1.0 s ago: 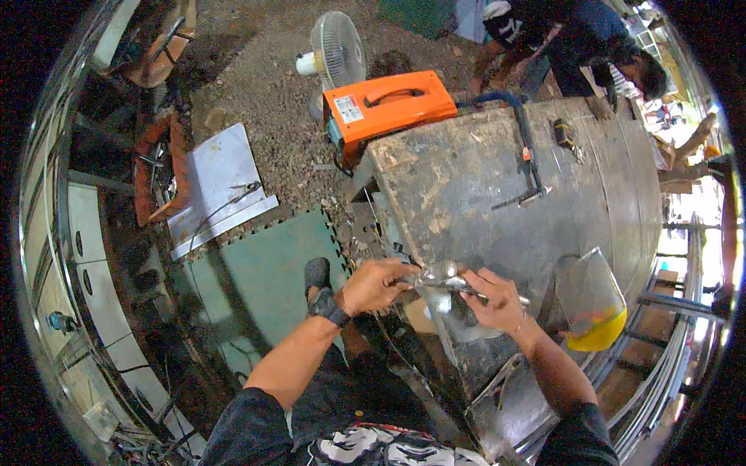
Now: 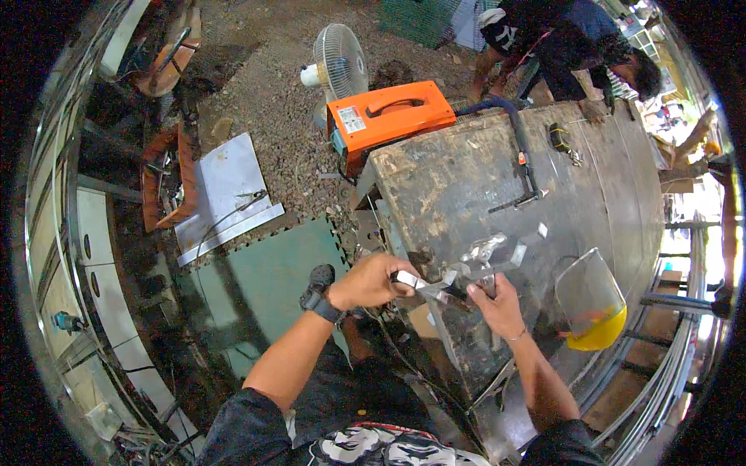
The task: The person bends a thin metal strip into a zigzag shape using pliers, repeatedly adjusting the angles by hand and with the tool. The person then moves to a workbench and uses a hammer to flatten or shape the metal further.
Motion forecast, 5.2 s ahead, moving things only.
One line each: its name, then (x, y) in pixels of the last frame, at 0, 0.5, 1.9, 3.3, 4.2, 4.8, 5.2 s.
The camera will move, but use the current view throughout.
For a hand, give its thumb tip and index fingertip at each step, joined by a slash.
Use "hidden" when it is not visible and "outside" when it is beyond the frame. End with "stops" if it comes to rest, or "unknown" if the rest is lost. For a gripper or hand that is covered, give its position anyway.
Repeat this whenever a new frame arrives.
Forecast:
zigzag metal strip: (434, 288) (424, 270) (437, 292) stops
steel hammer: (487, 282) (499, 321) (484, 286) (470, 296) (476, 295) stops
short flat metal bar: (443, 297) (424, 288) hidden hidden hidden hidden hidden
left hand: (410, 294)/(414, 279) (414, 279)/(411, 273) (406, 287)/(414, 274) (407, 293)/(419, 273) (413, 290)/(421, 276) stops
right hand: (468, 290)/(476, 280) (481, 306)/(476, 296) (475, 302)/(485, 282) (458, 309)/(459, 281) (463, 308)/(460, 283) stops

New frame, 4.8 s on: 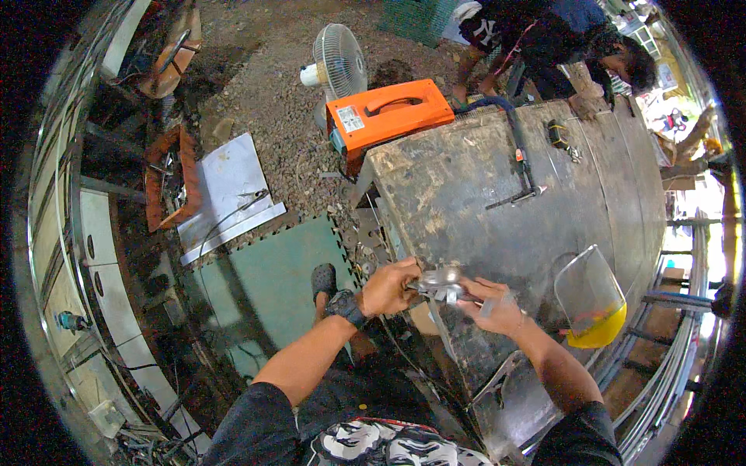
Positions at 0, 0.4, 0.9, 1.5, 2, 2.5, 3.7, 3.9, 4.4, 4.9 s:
zigzag metal strip: (438, 292) (434, 296) (440, 292) (431, 289) (441, 289) (444, 288) (378, 237) (378, 229) (280, 199) (150, 154)
steel hammer: (472, 292) (476, 293) (500, 273) (479, 318) (467, 297) (472, 295) (503, 307) stops
short flat metal bar: hidden hidden hidden hidden hidden hidden (393, 282) (382, 270) (465, 244) (446, 253)
left hand: (412, 294)/(420, 282) (417, 295)/(420, 281) (419, 296)/(420, 282) (417, 291)/(417, 273) (416, 289)/(418, 272) (415, 290)/(418, 274) (381, 283)/(381, 269) (365, 281)/(367, 252) (265, 253)/(294, 228) (132, 216)/(184, 210)
right hand: (460, 305)/(454, 283) (460, 304)/(455, 280) (488, 281)/(497, 259) (471, 323)/(484, 300) (463, 310)/(462, 284) (468, 308)/(462, 291) (414, 298)/(418, 265) (404, 293)/(406, 263) (465, 271)/(477, 252) (445, 280)/(461, 267)

